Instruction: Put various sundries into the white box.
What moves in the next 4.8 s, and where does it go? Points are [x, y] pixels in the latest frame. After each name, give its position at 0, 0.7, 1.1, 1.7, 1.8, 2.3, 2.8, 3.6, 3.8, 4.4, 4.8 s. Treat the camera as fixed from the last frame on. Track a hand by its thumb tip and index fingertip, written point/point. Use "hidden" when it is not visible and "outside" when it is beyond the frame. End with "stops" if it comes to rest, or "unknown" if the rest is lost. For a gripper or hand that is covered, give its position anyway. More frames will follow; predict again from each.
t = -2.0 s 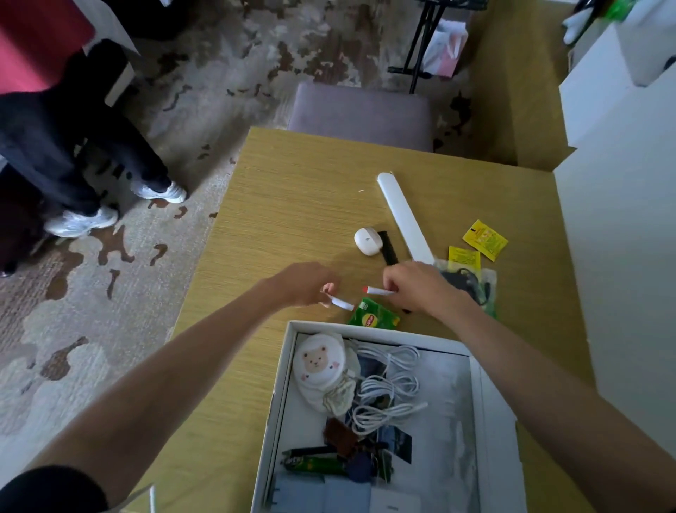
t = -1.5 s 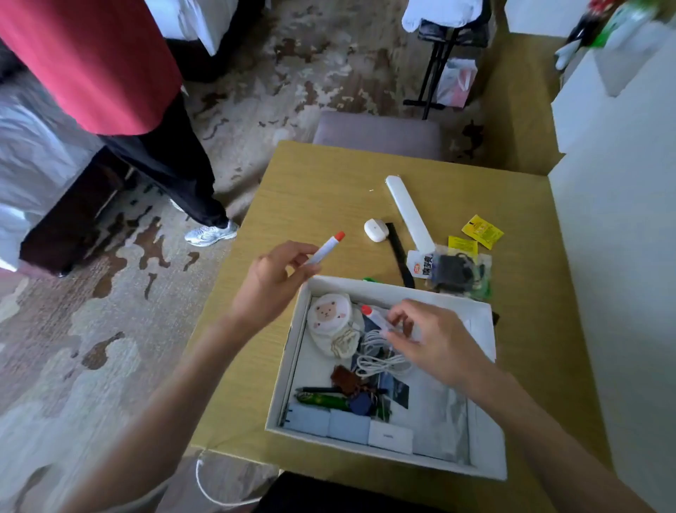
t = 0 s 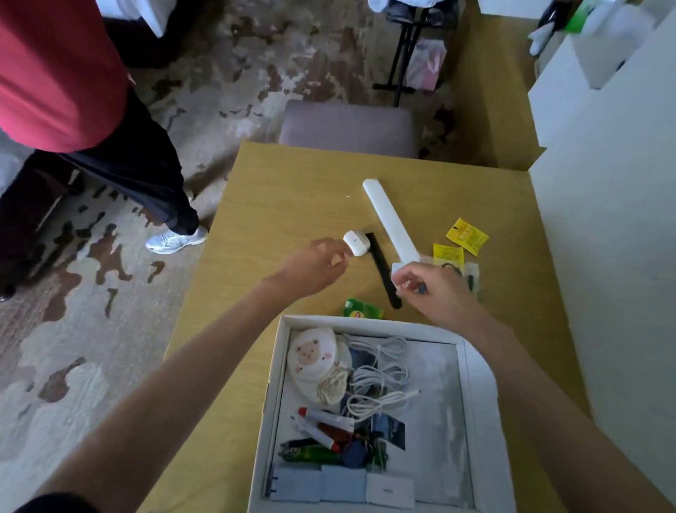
white earbuds case: [356, 243] [327, 257] [305, 263] [350, 418] [348, 421] [322, 419] [297, 417] stops
green Lipton tea packet: [362, 310] [354, 316] [366, 283] [442, 448] [441, 457] [447, 466] stops
black comb: [383, 270] [383, 270] [383, 270] [383, 270] [383, 270] [383, 270] [383, 270] [385, 287] [382, 287] [384, 307] [360, 413]
black power adapter in clear bag: [456, 275] [456, 275] [456, 275] [456, 275] [456, 275] [456, 275] [456, 275] [437, 285] [439, 283] [481, 337] [451, 407]
left hand: [344, 260]/[350, 254] [332, 269]/[326, 245] [321, 277]/[306, 246] [358, 446]/[362, 402] [354, 448]/[363, 399] [355, 458]/[347, 414] [401, 308]/[403, 300] [373, 262]/[398, 251] [368, 272]/[373, 265] [357, 320]/[377, 308] [327, 424]/[357, 419]
right hand: [399, 290]/[393, 282] [355, 318]/[346, 296] [363, 281]/[364, 272] [431, 436]/[421, 415] [432, 448]/[414, 431] [457, 443]/[447, 427] [472, 332]/[463, 323] [432, 311]/[432, 252] [437, 307]/[434, 260] [479, 379]/[469, 307] [460, 445]/[440, 381]

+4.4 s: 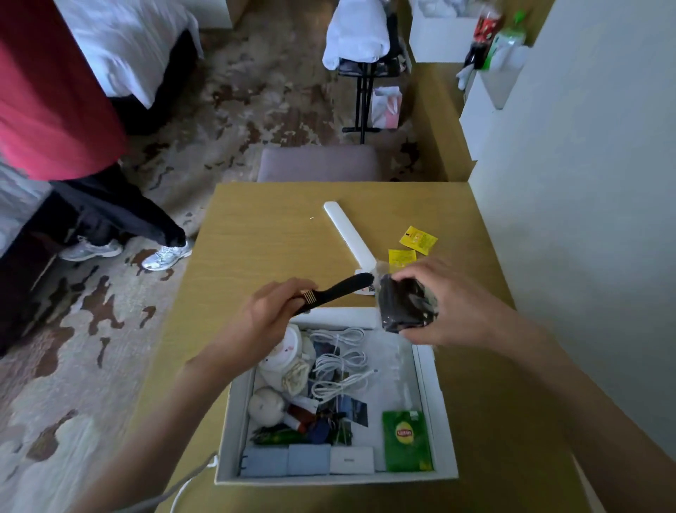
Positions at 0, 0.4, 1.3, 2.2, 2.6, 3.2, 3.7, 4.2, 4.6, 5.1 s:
black comb: [330, 293] [319, 398] [330, 418] [343, 409] stops
black power adapter in clear bag: [404, 303] [391, 371] [381, 364] [388, 357] stops
green Lipton tea packet: hidden [416, 306] [416, 306] [417, 291] [416, 295] [469, 281] [406, 330] [402, 430] [405, 436] [394, 435]
yellow Lipton tea packet: [401, 259] [401, 259] [401, 259] [401, 259] [405, 264] [411, 259] [378, 322] [383, 400] hidden hidden
left hand: [299, 299]/[315, 288] [283, 395]/[309, 388] [303, 388]/[314, 385] [367, 283]/[371, 283] [399, 260]/[396, 247] [407, 250]/[406, 251] [386, 327]/[394, 318] [392, 417]/[398, 398] [397, 429]/[409, 403] [403, 295]/[415, 300]
right hand: [403, 336]/[392, 280] [399, 401]/[381, 350] [387, 388]/[370, 337] [424, 293]/[431, 287] [411, 294]/[435, 288] [479, 274]/[484, 261] [407, 325]/[414, 322] [412, 390]/[413, 390] [423, 400]/[422, 381] [446, 342]/[443, 329]

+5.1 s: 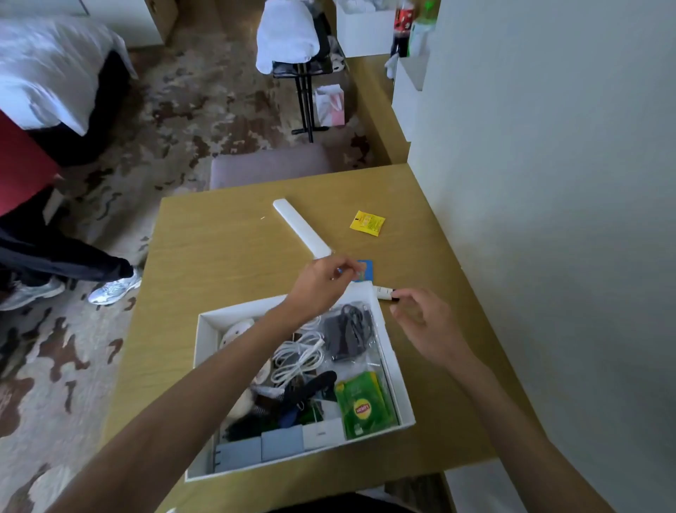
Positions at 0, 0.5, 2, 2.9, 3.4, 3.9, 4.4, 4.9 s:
yellow Lipton tea packet: [368, 222] [368, 222] [381, 309] [366, 411] stops
long white case: [302, 228] [300, 226] [286, 379] [311, 422] [299, 415] stops
white tube with black cap: [384, 293] [384, 293] [384, 293] [384, 293] [384, 293] [364, 291] [367, 260] [346, 286]
blue and white snack packet: [359, 271] [359, 271] [359, 271] [359, 271] [359, 271] [344, 270] [346, 271] [301, 246]
left hand: [348, 271]/[359, 273] [313, 245]/[328, 236] [319, 391]/[320, 352] [319, 414]/[323, 393] [300, 272]/[307, 265] [319, 268]/[322, 257] [332, 280]/[329, 261] [299, 258]/[289, 249]
right hand: [392, 307]/[390, 296] [381, 242]/[382, 237] [379, 310]/[375, 282] [350, 357]/[347, 355] [392, 285]/[385, 273] [373, 305]/[369, 286] [367, 273]/[369, 258] [348, 305]/[342, 281]

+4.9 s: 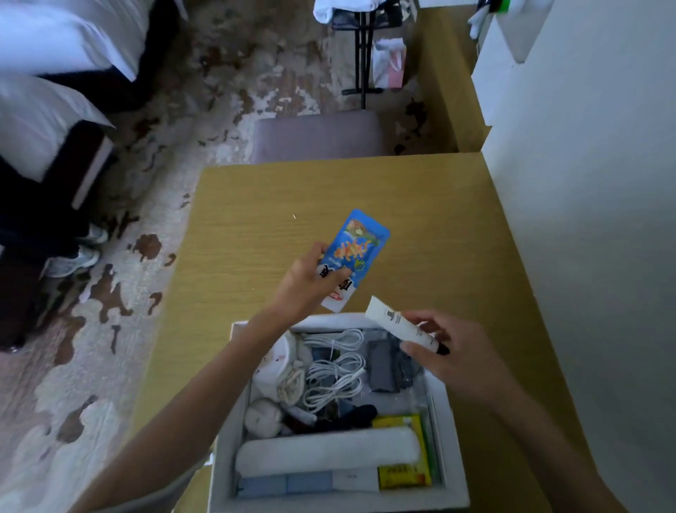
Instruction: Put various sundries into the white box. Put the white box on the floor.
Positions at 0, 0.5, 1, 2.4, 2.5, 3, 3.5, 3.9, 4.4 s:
white tube with black cap: [405, 327] [317, 421] [323, 436] hidden hidden hidden hidden hidden hidden
blue and white snack packet: [352, 257] [276, 369] [320, 402] [327, 408] stops
white cardboard box: [338, 415] [338, 415] [338, 415] [337, 407] [337, 408] [255, 399] [13, 425] outside outside
left hand: [349, 273]/[338, 262] [266, 400]/[263, 378] [287, 415]/[298, 384] [231, 413]/[234, 394] [231, 412]/[234, 395] [152, 429]/[156, 426] outside outside outside
right hand: [403, 345]/[400, 318] [335, 416]/[319, 403] [349, 395]/[334, 371] [426, 387]/[434, 399] [429, 390]/[435, 401] [340, 369]/[344, 365] [114, 365]/[100, 378] outside outside

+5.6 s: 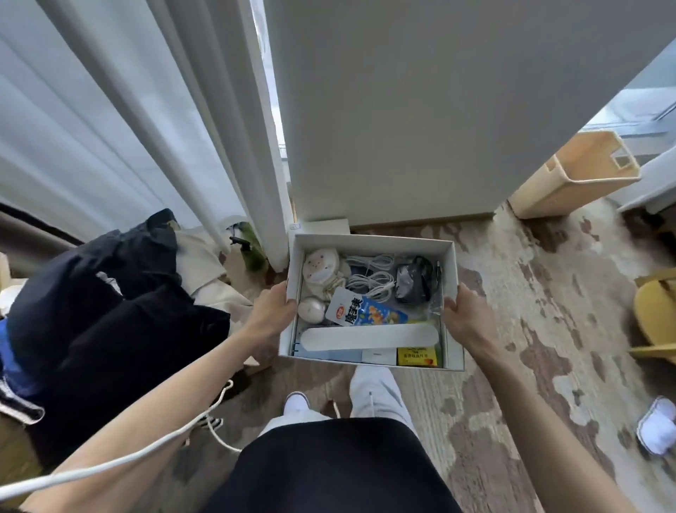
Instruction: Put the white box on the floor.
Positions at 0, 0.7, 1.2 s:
white cardboard box: [372, 301] [347, 231] [329, 224]
left hand: [290, 301]/[296, 296] [301, 237]/[302, 235] [290, 228]/[289, 228]
right hand: [448, 306]/[452, 303] [390, 223]/[393, 226] [363, 220]/[365, 220]

